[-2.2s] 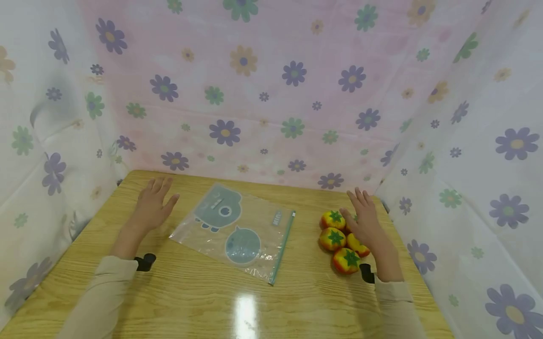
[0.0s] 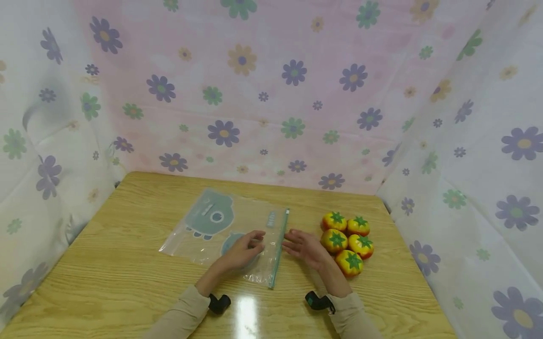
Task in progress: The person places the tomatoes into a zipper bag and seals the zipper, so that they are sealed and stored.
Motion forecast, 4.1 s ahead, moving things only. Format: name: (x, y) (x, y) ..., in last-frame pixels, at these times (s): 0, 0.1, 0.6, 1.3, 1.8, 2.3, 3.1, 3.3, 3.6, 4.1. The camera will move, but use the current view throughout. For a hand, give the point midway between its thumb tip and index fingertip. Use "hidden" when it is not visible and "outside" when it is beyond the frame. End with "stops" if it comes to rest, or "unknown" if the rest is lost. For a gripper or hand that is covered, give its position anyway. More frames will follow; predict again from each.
left hand: (269, 240) (269, 241) (272, 239) (274, 234) (272, 231) (272, 231) (269, 231) (264, 230) (260, 227) (254, 224)
right hand: (295, 232) (294, 232) (286, 236) (275, 241) (272, 241) (275, 240) (271, 237) stops

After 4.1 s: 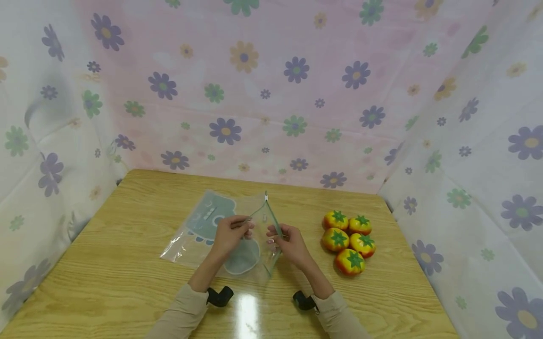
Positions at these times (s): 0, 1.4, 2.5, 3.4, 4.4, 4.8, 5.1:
left hand: (255, 222) (226, 213) (234, 213) (243, 216) (249, 217) stops
right hand: (275, 234) (284, 223) (281, 226) (277, 230) (273, 234) stops

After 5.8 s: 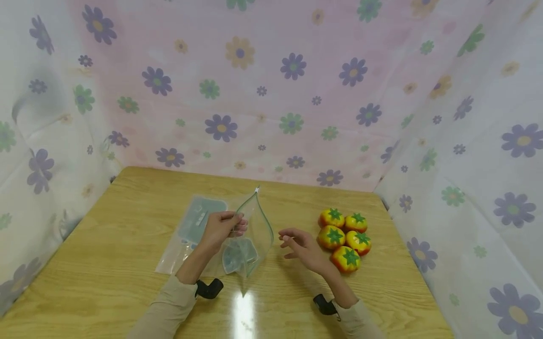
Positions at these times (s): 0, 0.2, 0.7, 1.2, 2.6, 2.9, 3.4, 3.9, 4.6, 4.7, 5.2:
red and yellow tomato: (345, 259) (345, 259) (345, 259) (345, 259) (331, 260) (325, 258) (315, 256) (302, 258) (290, 248) (288, 248) (275, 247)
right hand: (286, 237) (295, 238) (319, 236) (349, 244) (337, 261) (333, 258) (322, 257) (309, 259) (298, 250) (296, 250) (284, 249)

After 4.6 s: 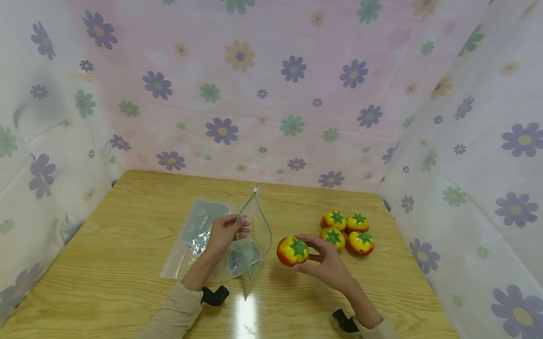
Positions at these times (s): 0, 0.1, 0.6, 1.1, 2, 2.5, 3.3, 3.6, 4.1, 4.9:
red and yellow tomato: (293, 251) (290, 251) (278, 251) (266, 249) (261, 236) (265, 233) stops
right hand: (300, 252) (298, 252) (286, 252) (274, 248) (268, 236) (272, 232) stops

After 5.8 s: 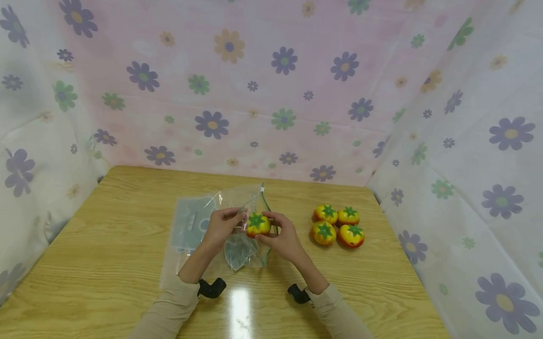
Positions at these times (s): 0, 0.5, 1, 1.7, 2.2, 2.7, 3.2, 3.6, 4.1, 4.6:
red and yellow tomato: (258, 225) (257, 225) (256, 226) (254, 224) (251, 225) (246, 227) (247, 228) stops
right hand: (265, 225) (262, 225) (259, 225) (259, 223) (257, 222) (253, 225) (258, 226) (270, 221) (292, 215) (311, 216)

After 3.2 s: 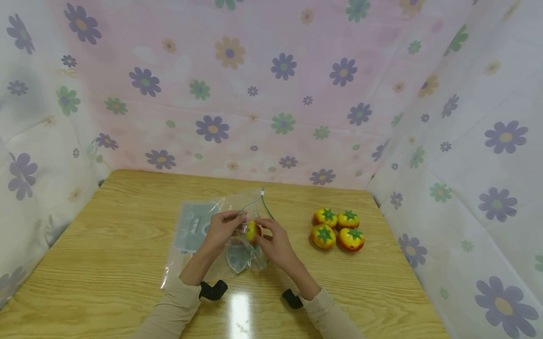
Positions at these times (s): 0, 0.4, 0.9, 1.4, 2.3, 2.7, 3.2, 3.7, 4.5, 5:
right hand: (258, 229) (270, 224) (291, 218) (311, 219) (328, 228) (329, 235) (326, 235) stops

